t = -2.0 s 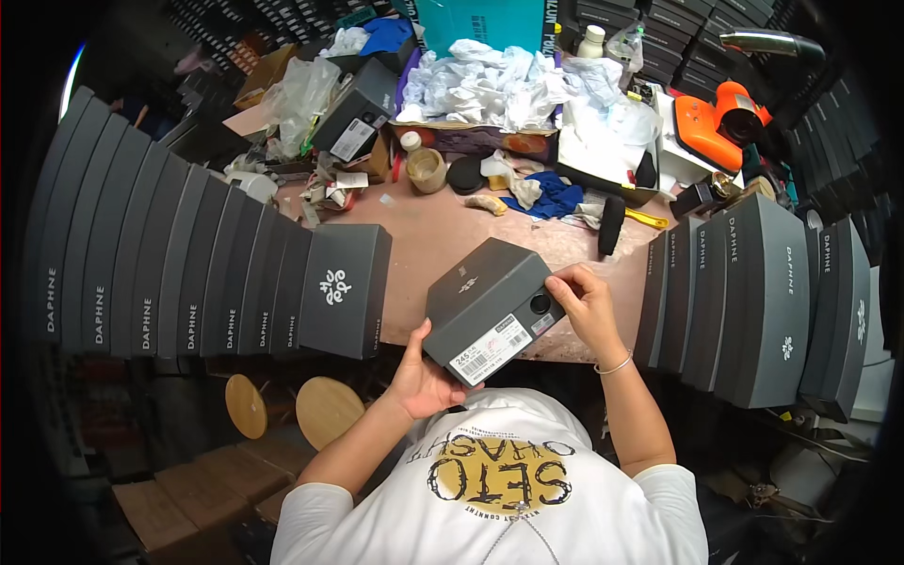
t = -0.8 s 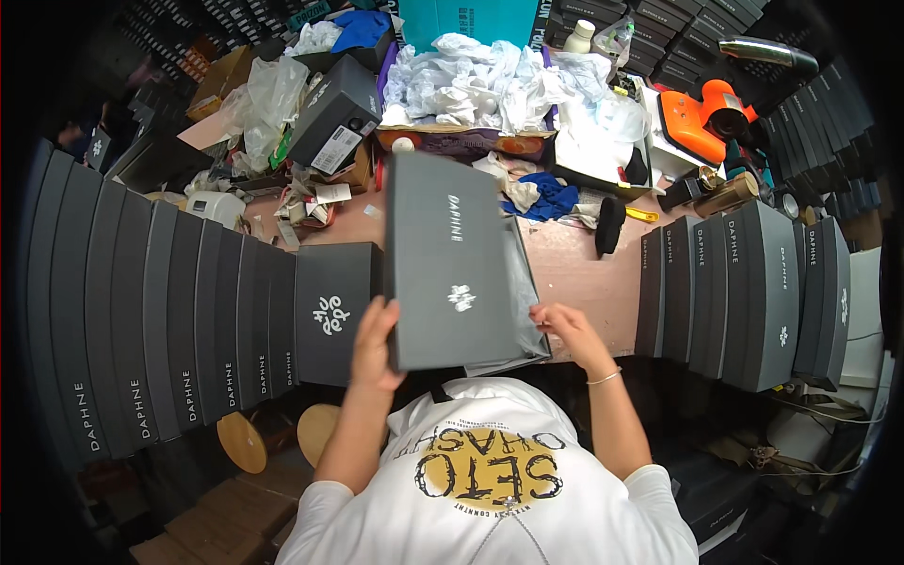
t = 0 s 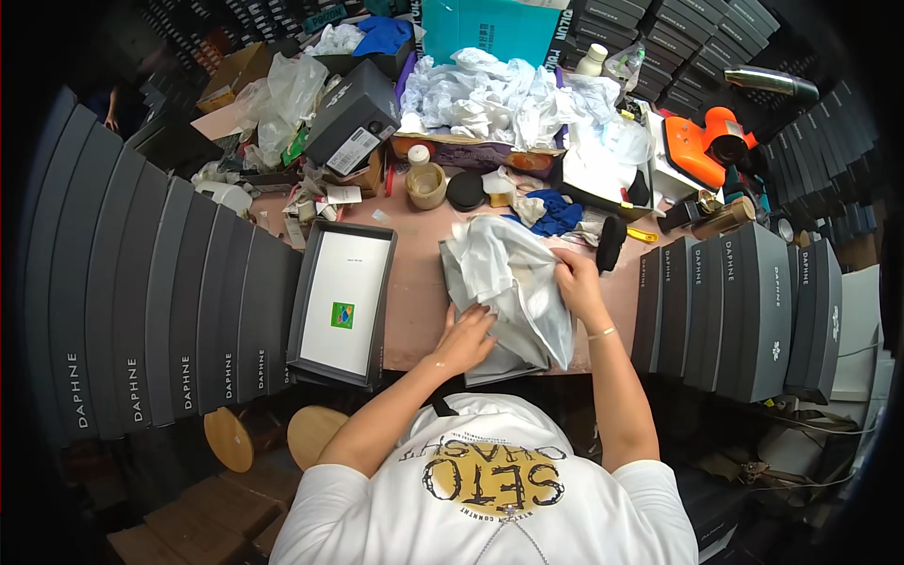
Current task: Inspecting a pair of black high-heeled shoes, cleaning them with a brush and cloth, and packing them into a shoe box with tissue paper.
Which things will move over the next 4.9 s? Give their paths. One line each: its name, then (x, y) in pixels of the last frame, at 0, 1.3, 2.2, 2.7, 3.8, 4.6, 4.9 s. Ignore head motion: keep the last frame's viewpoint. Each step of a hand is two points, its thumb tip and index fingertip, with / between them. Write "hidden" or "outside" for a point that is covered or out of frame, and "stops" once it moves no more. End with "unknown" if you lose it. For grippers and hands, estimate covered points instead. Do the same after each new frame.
translucent white shoe bag: (508, 290) (467, 325) (420, 294) stops
black high-heeled shoe: hidden (592, 290) (493, 322) (483, 329) (455, 305) (484, 293) (479, 296)
yellow-handled brush: (638, 234) (638, 234) (638, 234) (638, 234) (638, 234) (608, 236) (642, 199)
off-white rag: (590, 229) (590, 229) (590, 229) (590, 229) (590, 229) (600, 215) (604, 210)
left hand: (493, 339)/(491, 315) (391, 300)/(400, 301) (502, 349)/(525, 325) (490, 376)/(506, 350) (462, 311)/(484, 299) (458, 269)/(487, 284) (457, 258)/(482, 271)
right hand: (559, 265)/(550, 249) (581, 301)/(585, 281) (562, 344)/(565, 316) (528, 314)/(519, 280) (500, 315)/(494, 306) (615, 239)/(617, 231) (640, 214)/(645, 189)

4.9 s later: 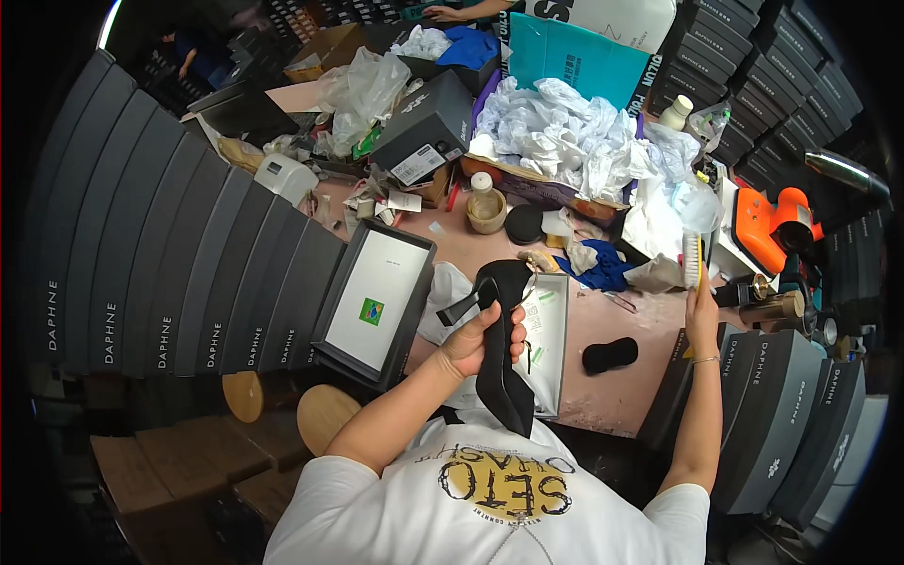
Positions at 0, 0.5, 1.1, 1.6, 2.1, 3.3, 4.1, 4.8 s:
black high-heeled shoe: (501, 342) (493, 343) (484, 357) (434, 316) (429, 300) (451, 320) (412, 370) (436, 328)
yellow-handled brush: (694, 275) (623, 300) (639, 301) (652, 303) (632, 285) (573, 366) (543, 343) (489, 416)
white tissue paper stuffing: hidden hidden hidden (387, 292) (390, 272) (445, 327) (380, 395) hidden
off-white rag: (655, 274) (654, 298) (662, 300) hidden hidden (654, 301) stops
left hand: (489, 301)/(512, 318) (498, 281)/(507, 295) (477, 413)/(479, 403) (452, 352)/(453, 331) (460, 326)/(468, 316) (458, 315)/(485, 325) (464, 322)/(492, 342) (428, 300)/(440, 300)
right hand: (688, 289)/(700, 264) (632, 304)/(639, 277) (632, 330)/(630, 293) (588, 357)/(574, 319) (627, 302)/(640, 272) (547, 388)/(555, 371) (524, 351)/(535, 328) (490, 420)/(475, 386)

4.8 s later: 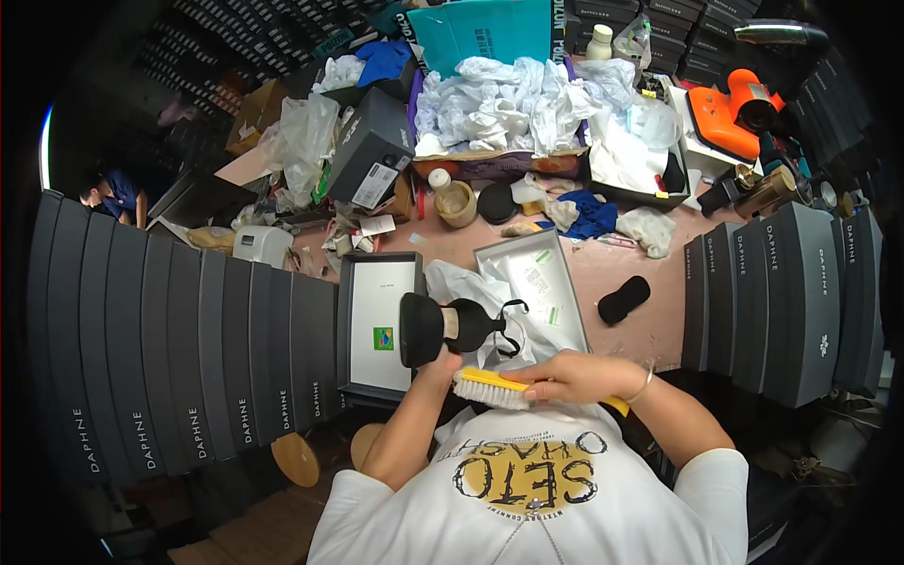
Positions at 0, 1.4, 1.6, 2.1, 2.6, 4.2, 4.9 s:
black high-heeled shoe: (449, 328) (454, 330) (474, 326) (534, 356) (518, 363) (520, 351) (473, 320)
yellow-handled brush: (520, 391) (674, 274) stops
black oblong sponge pad: (623, 299) (619, 296) (606, 296) hidden hidden (631, 244) (631, 244)
left hand: (433, 304)/(443, 300) (453, 304)/(468, 306) (456, 309)/(469, 305) (491, 305)/(500, 305) (486, 301)/(501, 305) (517, 348)/(520, 335) (480, 313)/(496, 313)
right hand: (527, 397)/(502, 368) (614, 313)/(601, 288) (606, 305)/(603, 284) (506, 352)/(495, 337) (506, 348)/(503, 339) (519, 358)/(511, 341) (589, 346)/(583, 335)

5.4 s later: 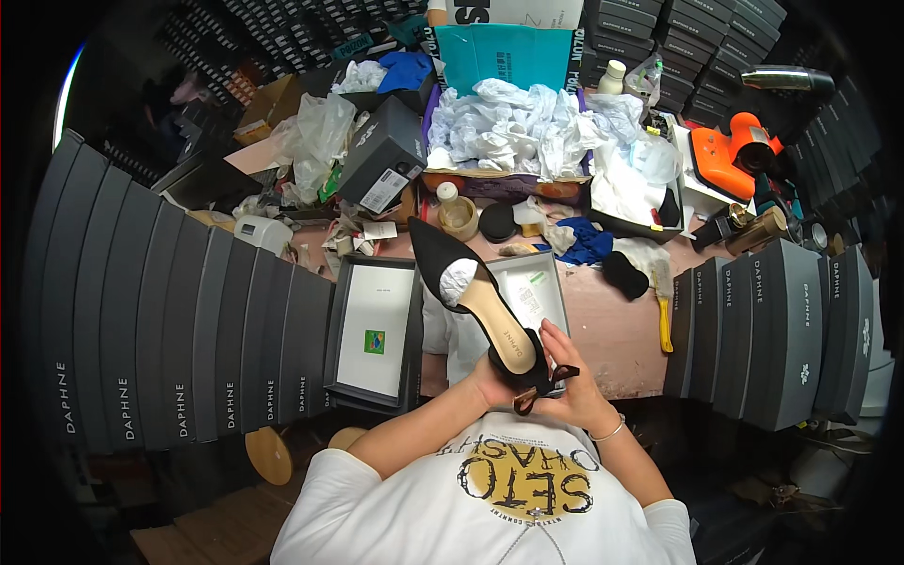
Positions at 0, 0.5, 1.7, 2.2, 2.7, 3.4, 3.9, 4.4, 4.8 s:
black high-heeled shoe: (480, 308) (516, 322) (483, 348) (469, 352) (490, 349) (494, 339) (484, 343) stops
white tissue paper stuffing: (458, 281) (504, 302) (537, 331) (536, 283) stops
white cardboard toe insert: hidden hidden (478, 328) (476, 351) (495, 334) (492, 335) (483, 348) (475, 333) (466, 326)
left hand: (515, 330)/(538, 337) (506, 329)/(474, 275) (455, 326)/(500, 334) (446, 335)/(478, 334) (482, 334)/(498, 334) (475, 331)/(494, 329) (463, 334)/(487, 335) (458, 332)/(487, 332) (466, 340)/(492, 342)
right hand: (526, 404)/(539, 337) (532, 406)/(545, 401) (536, 337)/(541, 324) (497, 351)/(492, 329) (521, 359)/(510, 341) (499, 358)/(493, 330) (502, 364)/(499, 355) (492, 356)/(489, 345) (488, 319)/(493, 309)

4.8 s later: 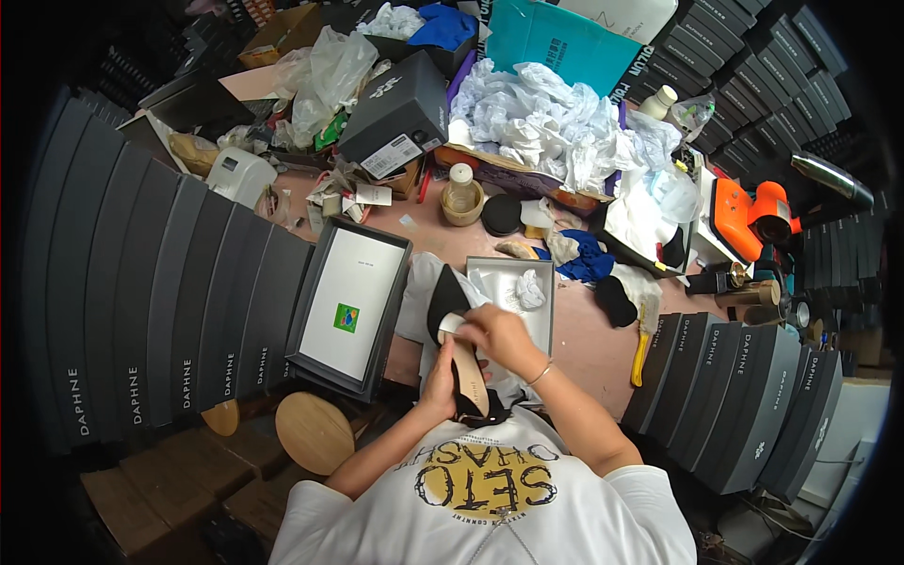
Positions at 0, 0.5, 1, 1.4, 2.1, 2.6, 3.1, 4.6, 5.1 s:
black high-heeled shoe: (460, 345) (449, 334) (457, 337) (471, 336) (531, 339) stops
white tissue paper stuffing: (530, 290) (499, 326) (489, 347) (529, 331) (515, 329) (493, 342) (479, 363) (509, 388) (510, 386)
white cardboard toe insert: (452, 323) (441, 313) (451, 314) (463, 311) hidden hidden (525, 329) stops
left hand: (448, 335)/(472, 341) (471, 341)/(476, 343) (482, 344)/(483, 339) (481, 335)/(494, 348) (514, 343)/(512, 318) (489, 360)/(491, 323) (469, 378)/(471, 337) (507, 414)/(493, 368) (478, 397)/(486, 373)
right hand: (475, 319)/(482, 308) (512, 314)/(500, 305) (490, 361)/(504, 335) (530, 340)/(520, 326) (521, 348)/(532, 329) (509, 356)/(514, 342) (477, 383)/(497, 368) (530, 394)/(537, 381) (569, 383)/(570, 355)

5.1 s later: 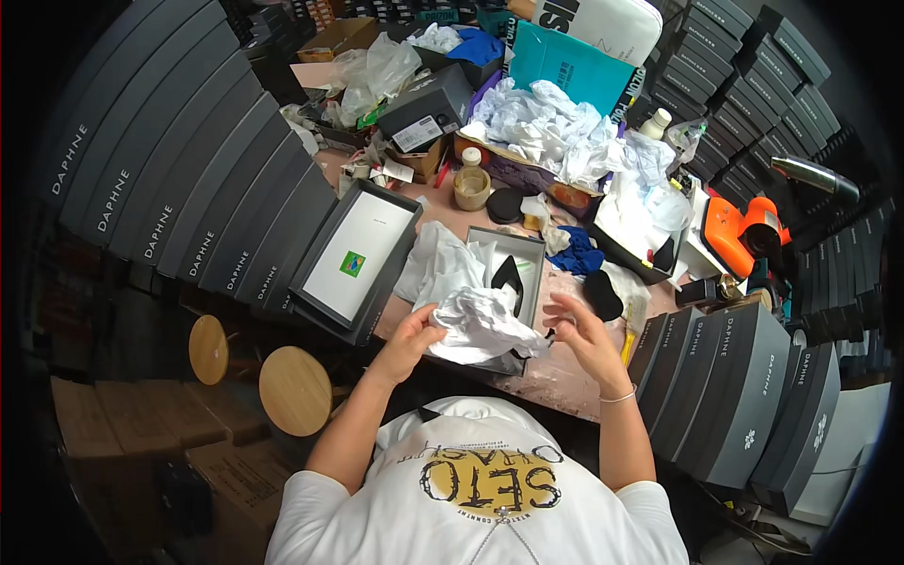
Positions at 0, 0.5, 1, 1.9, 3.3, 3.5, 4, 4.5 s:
white tissue paper stuffing: (484, 325) (468, 332) (467, 273) (493, 293) (537, 265) (546, 278) (532, 269) (466, 290)
left hand: (453, 332)/(464, 314) (407, 324)/(412, 301) (489, 345)/(451, 280) (367, 274)/(385, 263) (380, 301)/(385, 294) (369, 301)/(375, 298) (418, 290)/(416, 300) (341, 317)/(357, 302)
right hand: (541, 330)/(545, 308) (525, 326)/(522, 321) (486, 329)/(482, 308) (640, 299)/(642, 292) (713, 241)/(705, 235) (772, 230)/(775, 229) (473, 311)/(476, 287) (594, 241)/(578, 234)

